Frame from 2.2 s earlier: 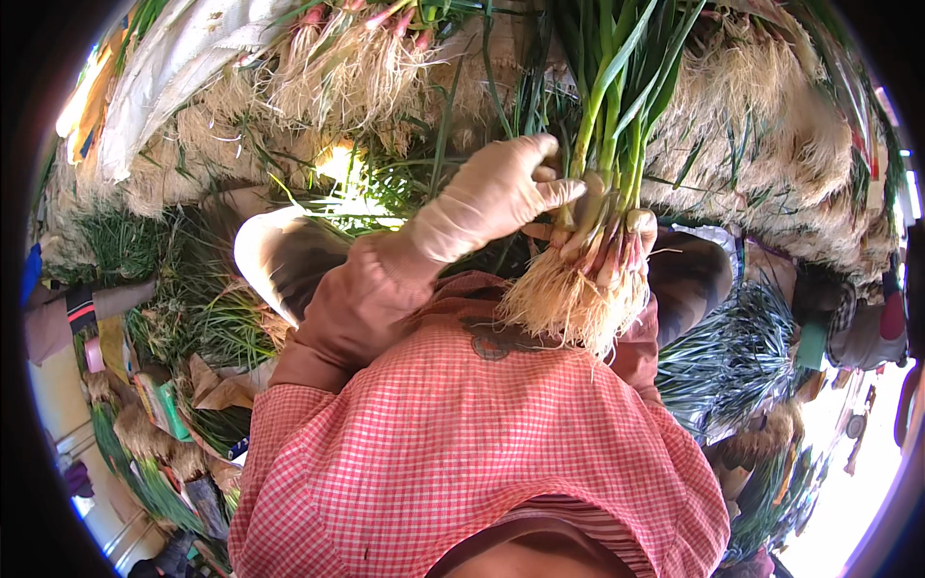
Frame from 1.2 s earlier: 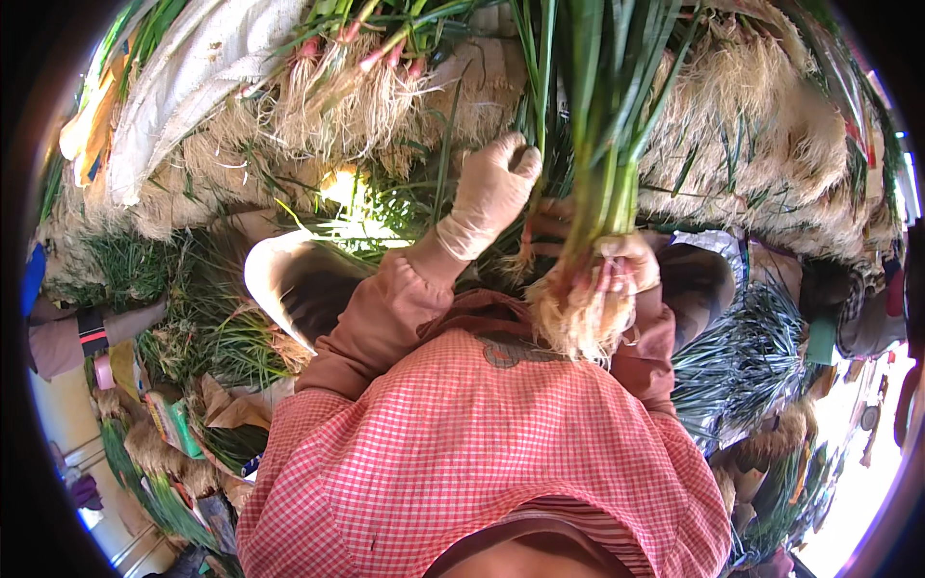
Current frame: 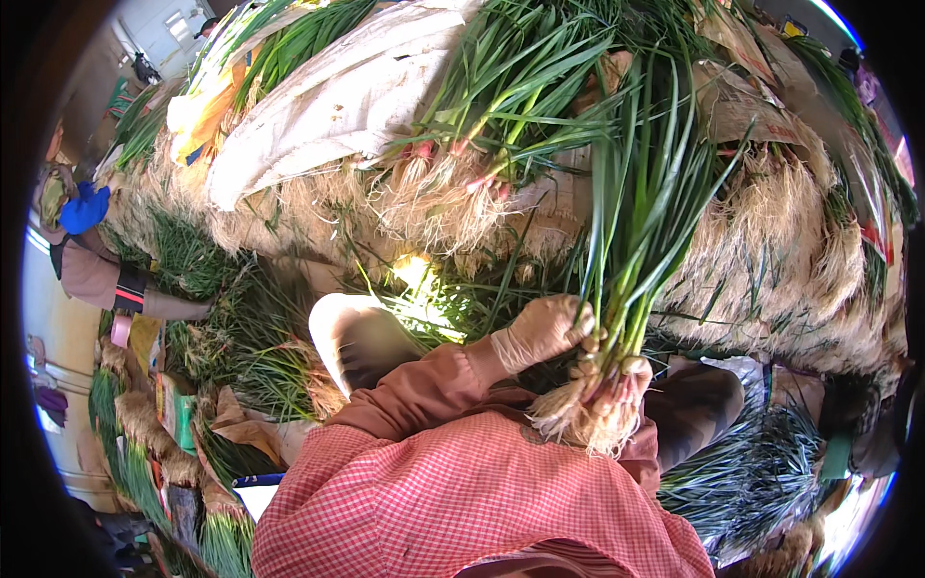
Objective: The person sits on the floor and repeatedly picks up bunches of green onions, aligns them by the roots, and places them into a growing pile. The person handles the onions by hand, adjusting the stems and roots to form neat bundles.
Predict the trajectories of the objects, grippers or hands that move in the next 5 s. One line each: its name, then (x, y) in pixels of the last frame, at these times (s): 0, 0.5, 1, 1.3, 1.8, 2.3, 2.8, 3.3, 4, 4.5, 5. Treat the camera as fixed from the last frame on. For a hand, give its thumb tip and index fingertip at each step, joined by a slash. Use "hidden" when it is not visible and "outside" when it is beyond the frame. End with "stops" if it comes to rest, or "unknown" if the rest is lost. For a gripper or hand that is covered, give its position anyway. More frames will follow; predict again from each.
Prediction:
large bunch of green onions: (624, 303) (621, 291) (634, 303) (615, 307) (622, 305) (632, 310) (617, 321) (627, 332) (635, 316) (651, 306) (636, 299)
red-based green onion: hidden hidden hidden hidden hidden (527, 105) (583, 302) (599, 319) (616, 301) hidden hidden
red-based green onion: hidden hidden hidden hidden hidden hidden hidden hidden hidden (484, 132) (509, 160)
left hand: (590, 324)/(583, 319) (568, 346)/(572, 337) (516, 314)/(513, 306) (535, 274)/(529, 268) (289, 288)/(282, 280) (510, 131)/(506, 116) (586, 314)/(573, 312) (524, 262)/(533, 276) (534, 370)/(534, 365) (506, 275)/(493, 278) (482, 213)/(478, 198)
right hand: (629, 362)/(602, 324) (615, 350)/(584, 319) (636, 353)/(599, 315) (622, 354)/(581, 315) (619, 355)/(590, 324) (630, 359)/(602, 325) (612, 352)/(581, 334) (636, 364)/(603, 338) (648, 349)/(622, 319) (660, 348)/(623, 302) (651, 340)/(611, 304)

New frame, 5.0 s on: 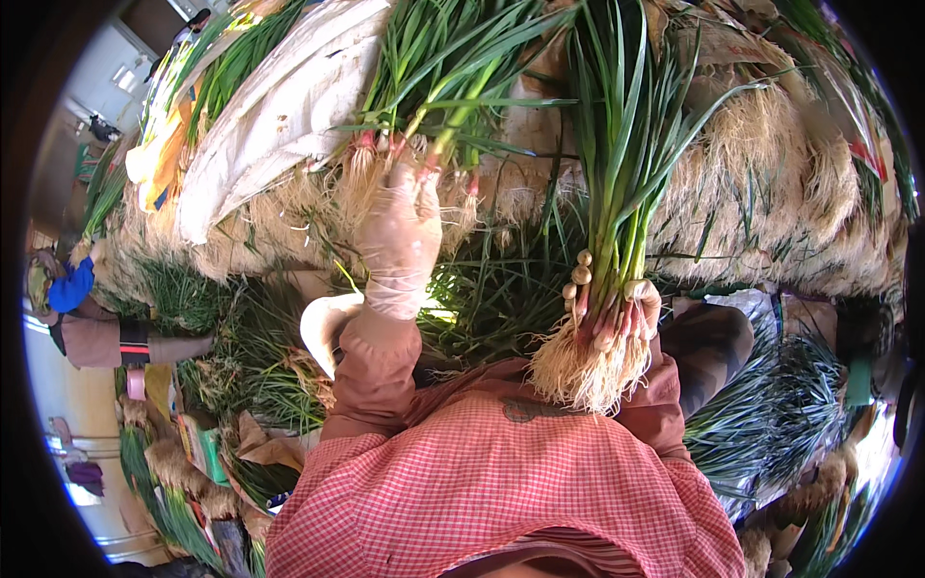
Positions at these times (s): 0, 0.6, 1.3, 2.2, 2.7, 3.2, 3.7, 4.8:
large bunch of green onions: (616, 246) (609, 265) (617, 278) (605, 270) (605, 272) (599, 256) (630, 252) (616, 261)
red-based green onion: (451, 127) (568, 255) (579, 269) (572, 255) (569, 253) (563, 235) hidden hidden
red-based green onion: hidden (463, 194) (463, 194) (463, 194) (463, 194) (463, 194) (467, 148) (588, 276)
left hand: (435, 187)/(428, 173) (533, 278)/(521, 294) (539, 219)/(546, 238) (550, 315)/(550, 289) (553, 347)/(569, 311) (469, 332)/(464, 319) (465, 178)/(478, 179) (575, 247)/(581, 265)
right hand: (640, 287)/(589, 255) (629, 299)/(580, 272) (639, 309)/(595, 286) (636, 304)/(592, 274) (626, 290)/(582, 262) (626, 285)/(574, 254) (647, 304)/(595, 271) (636, 315)/(585, 285)

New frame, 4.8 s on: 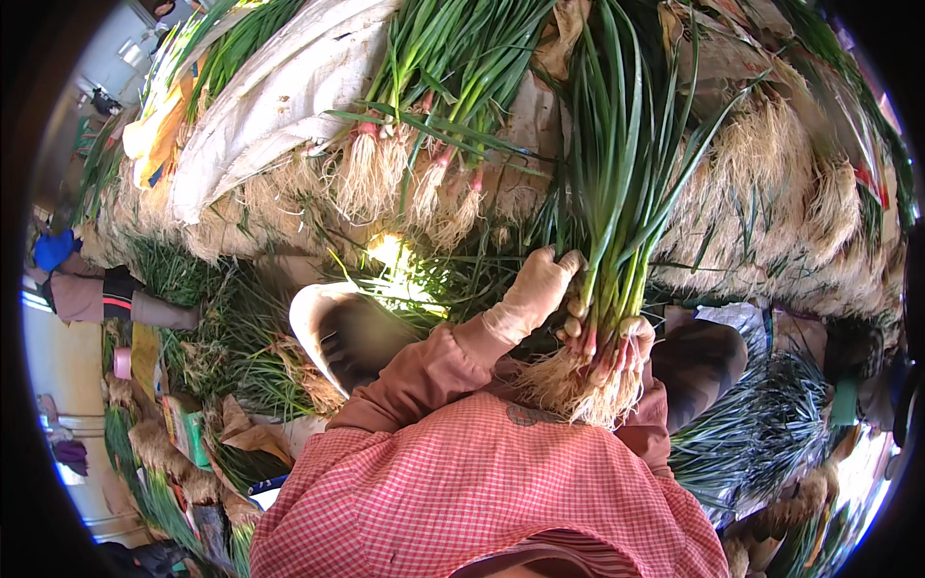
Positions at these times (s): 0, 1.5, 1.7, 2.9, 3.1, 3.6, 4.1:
large bunch of green onions: (616, 267) (615, 254) (619, 262) (625, 250) (619, 251) (619, 248) (623, 262)
thin green onion: hidden (547, 220) (529, 193) (479, 155) (481, 164) (471, 182) (219, 314)
left hand: (575, 250)/(579, 269) (532, 249)/(533, 251) (512, 222)/(514, 221) (464, 177)/(465, 160) (451, 187)/(452, 164) (452, 200)/(438, 180) (243, 313)/(240, 312)
right hand: (632, 324)/(582, 289) (634, 298)/(579, 257) (638, 299)/(583, 258) (645, 300)/(590, 266) (643, 299)/(590, 267) (643, 300)/(594, 267) (651, 304)/(594, 269)

